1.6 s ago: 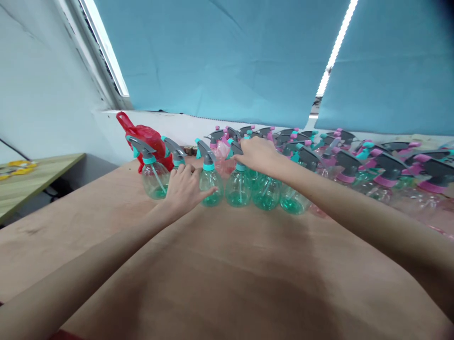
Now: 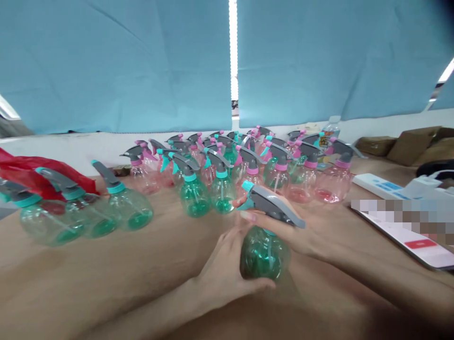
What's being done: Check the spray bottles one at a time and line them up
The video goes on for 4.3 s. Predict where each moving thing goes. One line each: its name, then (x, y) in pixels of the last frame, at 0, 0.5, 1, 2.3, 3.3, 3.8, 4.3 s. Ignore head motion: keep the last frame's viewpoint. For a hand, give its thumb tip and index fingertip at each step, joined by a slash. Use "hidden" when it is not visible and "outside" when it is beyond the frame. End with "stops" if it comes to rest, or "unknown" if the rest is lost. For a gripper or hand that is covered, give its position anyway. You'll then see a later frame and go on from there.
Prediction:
green spray bottle with grey trigger: (265, 240) (267, 221) (269, 221) (268, 221) (267, 220) (268, 220) hidden
left hand: (277, 289)/(260, 222) (239, 255)/(237, 230) (239, 252)/(237, 230) (239, 253)/(237, 232) (240, 253)/(237, 232) (239, 252)/(237, 231) (239, 251)/(239, 228)
right hand: (244, 217)/(241, 208) (249, 195)/(256, 199) (251, 196)/(259, 202) (247, 200)/(243, 196) (247, 198)/(246, 203) (250, 197)/(249, 199) unknown

